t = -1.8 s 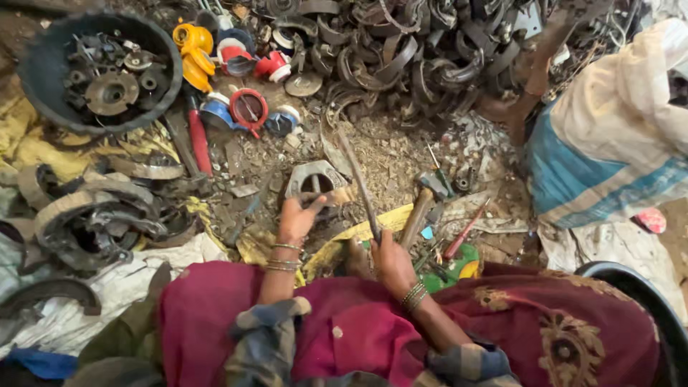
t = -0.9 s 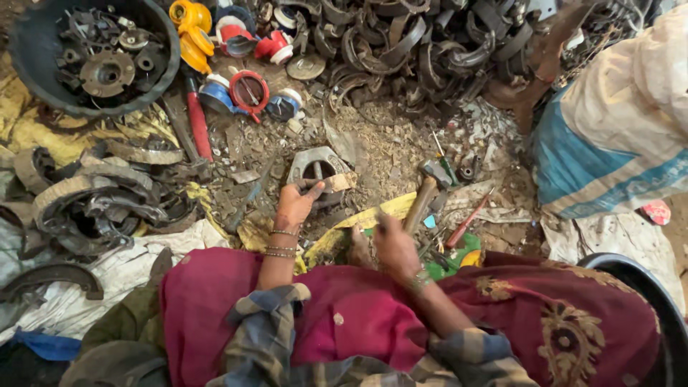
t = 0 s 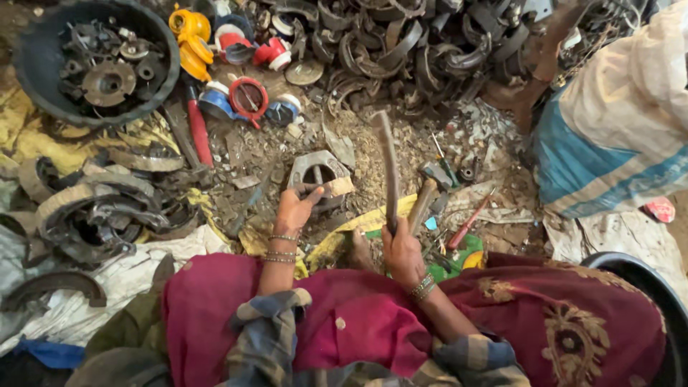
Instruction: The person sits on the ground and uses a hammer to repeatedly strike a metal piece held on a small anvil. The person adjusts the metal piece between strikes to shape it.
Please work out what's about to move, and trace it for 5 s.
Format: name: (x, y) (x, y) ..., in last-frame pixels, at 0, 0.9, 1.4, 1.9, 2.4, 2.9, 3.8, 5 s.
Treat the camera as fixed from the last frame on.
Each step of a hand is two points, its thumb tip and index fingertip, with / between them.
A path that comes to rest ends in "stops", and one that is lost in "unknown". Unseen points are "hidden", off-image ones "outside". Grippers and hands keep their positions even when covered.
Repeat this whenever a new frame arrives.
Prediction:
long metal striking blade: (390, 172) (382, 179) (375, 183) (377, 181) (376, 182) (375, 185) (441, 173) (347, 175)
curved brake shoe with tan lining: (332, 188) (332, 190) (330, 192) (332, 190) (330, 191) (332, 192) (329, 190) (314, 189)
left hand: (322, 187)/(322, 187) (327, 192)/(325, 192) (327, 194)/(325, 194) (330, 192)/(327, 193) (329, 193)/(327, 194) (330, 193)/(327, 193) (325, 191)/(322, 192) (307, 193)/(305, 193)
right hand: (383, 229)/(391, 225) (375, 229)/(379, 226) (375, 228)/(381, 226) (377, 227)/(384, 227) (374, 227)/(381, 226) (374, 227)/(381, 225) (392, 216)/(400, 211) (366, 223)/(377, 221)

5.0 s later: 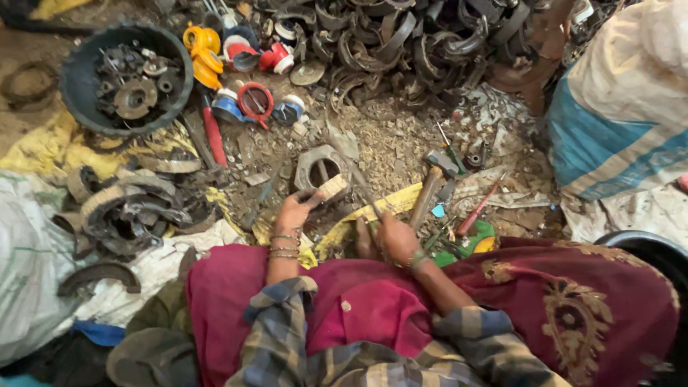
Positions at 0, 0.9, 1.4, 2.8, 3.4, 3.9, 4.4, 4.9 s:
long metal striking blade: (355, 174) (358, 167) (347, 181) (388, 136) (417, 138) (417, 136) (381, 144) (376, 165)
left hand: (321, 195)/(321, 195) (315, 192)/(316, 195) (324, 194)/(312, 182) (325, 200)/(315, 179) (326, 203)/(322, 183) (325, 204)/(322, 186) (323, 203)/(320, 184) (331, 209)/(321, 193)
right hand: (377, 220)/(387, 217) (377, 217)/(387, 215) (370, 226)/(381, 222) (393, 207)/(398, 206) (398, 203)/(400, 201) (397, 202)/(401, 198) (387, 205)/(393, 204) (384, 213)/(393, 217)

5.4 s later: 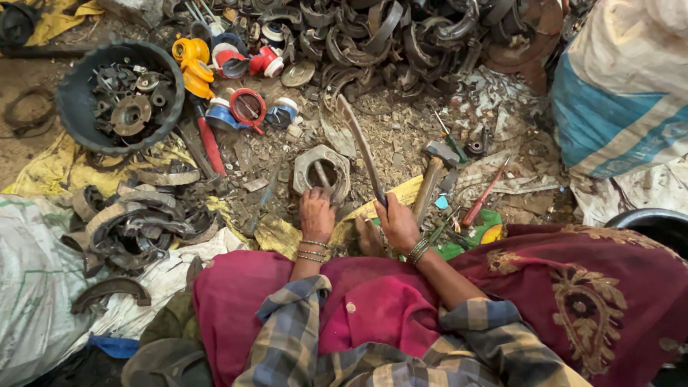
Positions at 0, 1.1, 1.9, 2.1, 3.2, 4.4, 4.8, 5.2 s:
long metal striking blade: (363, 151) (371, 152) (341, 164) (341, 171) (352, 162) (354, 157) (349, 165) (351, 156)
curved brake shoe with tan lining: (335, 191) (331, 196) (323, 178) (322, 178) (333, 187) stops
left hand: (337, 206)/(332, 192) (336, 206)/(332, 196) (327, 188)/(313, 178) (327, 191)/(311, 175) (319, 184)/(320, 177) (326, 193)/(316, 172) (337, 195)/(324, 178) (335, 196)/(323, 179)

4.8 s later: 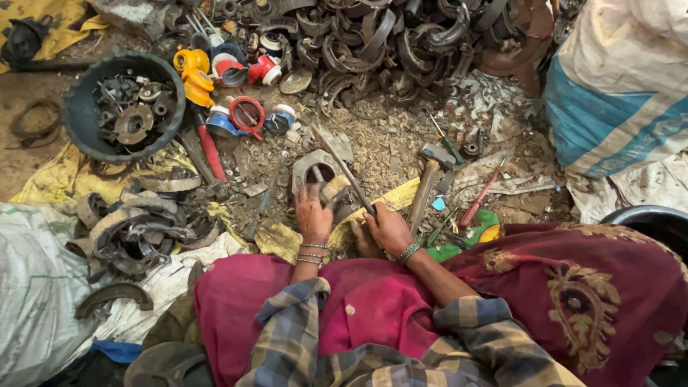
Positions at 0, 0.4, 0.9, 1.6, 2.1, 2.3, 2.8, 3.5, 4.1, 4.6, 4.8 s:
long metal striking blade: (344, 170) (346, 161) (366, 139) (362, 177) (371, 164) (349, 174) (339, 168) (376, 165) (354, 168) (349, 165) (348, 166)
left hand: (333, 199)/(319, 183) (331, 201)/(318, 184) (328, 204)/(321, 185) (324, 202)/(318, 186) (327, 203)/(319, 187) (324, 201)/(318, 185) (328, 202)/(322, 183) (329, 205)/(330, 191) (331, 203)/(323, 189) (330, 203)/(330, 195) (336, 208)/(335, 205)
right hand: (365, 214)/(377, 214) (366, 213)/(373, 210) (377, 201)/(384, 198) (374, 215)/(382, 211) (373, 209)/(379, 204) (371, 216)/(380, 210) (364, 212)/(376, 210) (375, 212)/(384, 208) (372, 215)/(381, 213) (365, 216)/(373, 211) (362, 218)/(373, 211)

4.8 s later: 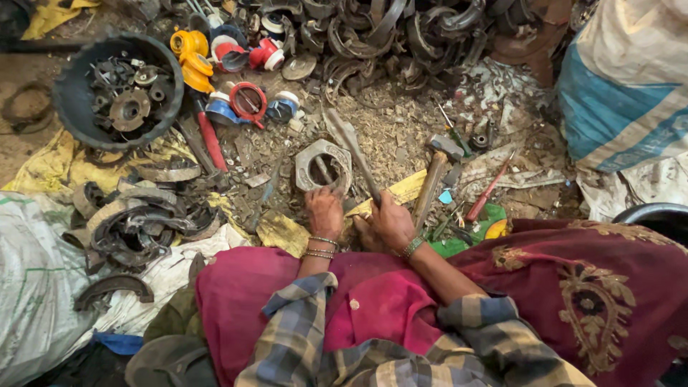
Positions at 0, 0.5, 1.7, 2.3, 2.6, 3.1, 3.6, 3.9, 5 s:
long metal striking blade: (356, 156) (353, 167) (353, 164) (351, 155) (351, 155) (369, 144) (345, 174) (344, 174) (358, 171)
curved brake shoe with tan lining: (340, 183) (343, 181) (344, 183) (344, 178) (342, 179) (341, 180) (326, 181) (322, 179) (335, 181)
left hand: (343, 200)/(341, 196) (344, 197)/(344, 192) (345, 201)/(345, 192) (349, 193)/(347, 187) (349, 194)/(346, 187) (345, 194)/(339, 190) (321, 184)/(317, 176) (325, 189)/(310, 174) (329, 197)/(323, 175)
right hand: (369, 210)/(381, 203) (369, 208)/(378, 203) (368, 209)/(380, 201) (371, 201)/(380, 195) (372, 203)/(381, 195) (378, 198)/(388, 196) (378, 214)/(383, 211) stops

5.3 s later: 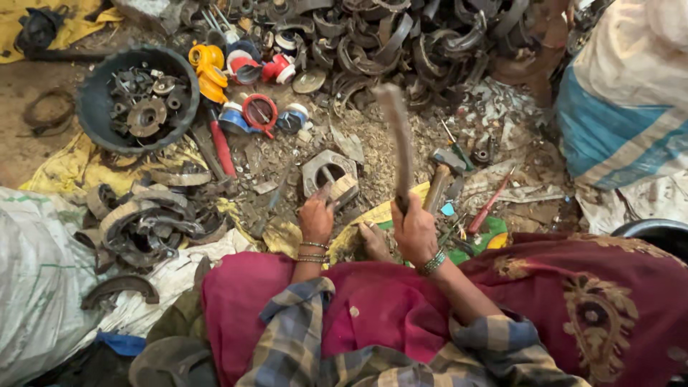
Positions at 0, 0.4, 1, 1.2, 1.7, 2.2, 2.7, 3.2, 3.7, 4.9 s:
long metal striking blade: (401, 145) (378, 142) (416, 158) (361, 172) (365, 182) (363, 174) (356, 179) (359, 175) (348, 178) (383, 150)
right hand: (395, 206)/(404, 204) (391, 212)/(401, 206) (392, 205)/(398, 205) (381, 218)/(391, 213) (383, 219)/(393, 213) (381, 219)/(390, 211) (372, 220)/(385, 213) (369, 226)/(378, 221) (371, 224)/(385, 219) (391, 207)/(399, 202)

